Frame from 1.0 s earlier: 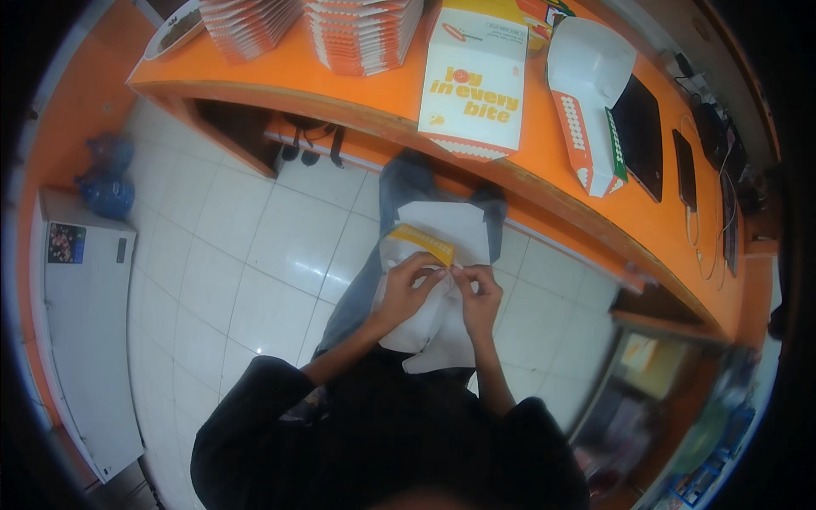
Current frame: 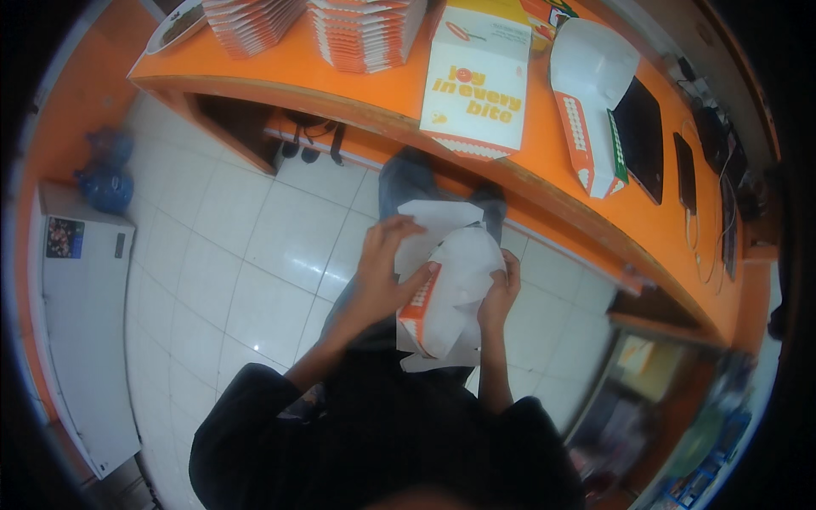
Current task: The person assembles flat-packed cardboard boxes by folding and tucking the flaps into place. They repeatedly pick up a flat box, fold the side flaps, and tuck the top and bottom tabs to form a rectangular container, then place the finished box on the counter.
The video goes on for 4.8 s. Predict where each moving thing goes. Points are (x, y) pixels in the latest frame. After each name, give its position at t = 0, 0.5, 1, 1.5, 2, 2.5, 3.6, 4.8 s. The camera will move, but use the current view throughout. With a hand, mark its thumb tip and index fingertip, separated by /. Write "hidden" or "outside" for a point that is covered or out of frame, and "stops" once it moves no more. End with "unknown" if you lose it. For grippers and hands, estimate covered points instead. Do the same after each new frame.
folded white, yellow, orange and green food box: (449, 288) (446, 267) (423, 233) (432, 228) (454, 226) (458, 230) (631, 303) hidden
left hand: (431, 273)/(421, 229) (425, 276)/(395, 234) (422, 245)/(400, 224) (433, 274)/(430, 233) (437, 283)/(435, 253) (426, 298)/(428, 245) (384, 239)/(387, 230) (421, 251)/(422, 245)
right hand: (491, 271)/(498, 251) (481, 256)/(503, 240) (460, 282)/(468, 257) (464, 276)/(469, 261) (458, 277)/(475, 257) (448, 297)/(470, 252) (677, 367)/(672, 354) (417, 222)/(438, 192)

